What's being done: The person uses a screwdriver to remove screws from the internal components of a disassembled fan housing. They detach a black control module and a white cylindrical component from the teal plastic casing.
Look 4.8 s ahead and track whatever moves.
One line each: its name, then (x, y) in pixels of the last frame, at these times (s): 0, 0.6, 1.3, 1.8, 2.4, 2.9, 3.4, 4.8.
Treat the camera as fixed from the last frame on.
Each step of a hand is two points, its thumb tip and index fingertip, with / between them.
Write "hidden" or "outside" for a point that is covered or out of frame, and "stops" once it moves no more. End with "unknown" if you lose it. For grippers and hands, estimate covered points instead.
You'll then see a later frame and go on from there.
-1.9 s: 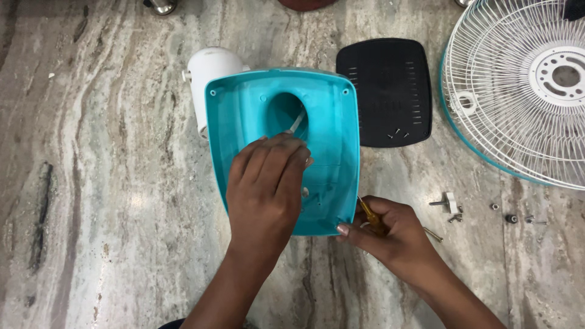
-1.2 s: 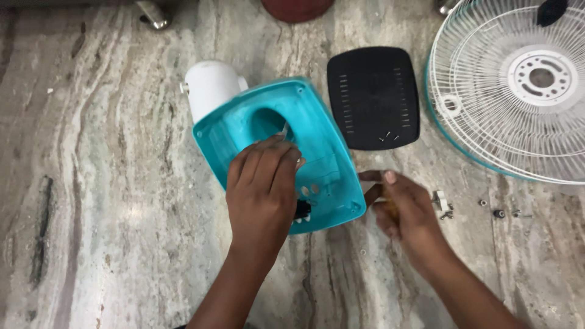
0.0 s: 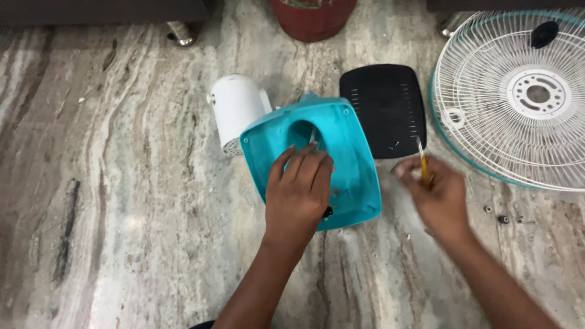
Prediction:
teal plastic fan housing: (311, 164) (316, 163) (323, 162) (323, 164) (321, 163) (315, 162) stops
yellow-handled screwdriver: (424, 166) (395, 199) (391, 201) (395, 201) (396, 198) (397, 195) (396, 196) (379, 199)
left hand: (330, 166)/(328, 162) (337, 175)/(329, 174) (337, 175)/(331, 172) (336, 177)/(333, 171) (337, 179)/(333, 180) (320, 189)/(329, 164) (323, 191)/(330, 171) (322, 189)/(327, 166)
right hand: (404, 177)/(401, 174) (369, 198)/(371, 196) (361, 200)/(367, 199) (363, 199)/(369, 198) (364, 198)/(370, 196) (364, 196)/(370, 194) (363, 196)/(370, 195) (350, 198)/(355, 196)

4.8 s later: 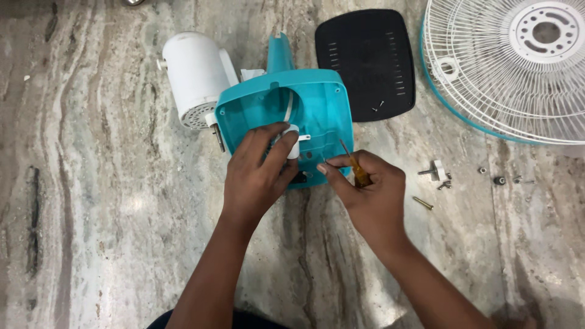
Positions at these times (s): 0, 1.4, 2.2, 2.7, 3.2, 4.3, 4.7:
yellow-handled screwdriver: (356, 167) (333, 148) (320, 143) (310, 132) (325, 144) (325, 172) (325, 171)
small silver screw: (324, 161) (306, 140) (303, 138) (302, 137) (300, 136) (296, 137) (294, 136)
left hand: (293, 160)/(294, 134) (291, 160)/(292, 134) (290, 160)/(291, 135) (288, 160)/(288, 133) (285, 154)/(285, 132) stops
right hand: (324, 168)/(330, 166) (307, 147)/(307, 142) (306, 144)/(307, 134) (306, 137)/(312, 137) (302, 144)/(311, 132) (316, 176)/(321, 157) (316, 173)/(319, 158)

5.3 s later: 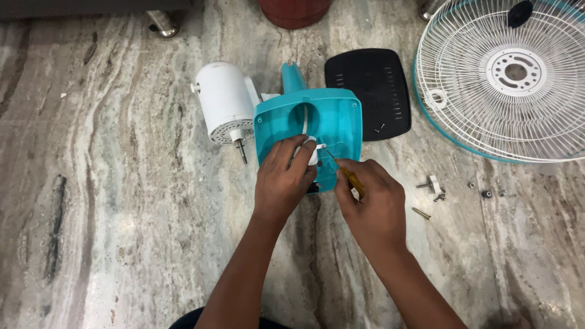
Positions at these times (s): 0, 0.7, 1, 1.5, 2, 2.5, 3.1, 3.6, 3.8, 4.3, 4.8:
right hand: (339, 174)/(340, 163) (339, 170)/(339, 160) (340, 167)/(344, 165) (343, 172)/(344, 162) (338, 176)/(350, 158) (338, 165)/(347, 167) (343, 174)/(353, 165) (340, 170)/(346, 163) (339, 167)/(346, 165) (342, 172)/(348, 161) (337, 168)/(347, 171)

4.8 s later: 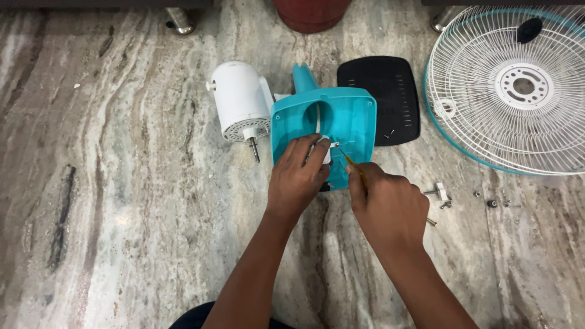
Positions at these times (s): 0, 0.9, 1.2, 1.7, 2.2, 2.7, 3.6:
right hand: (352, 172)/(361, 175) (347, 170)/(362, 186) (359, 171)/(364, 162) (355, 170)/(359, 160) stops

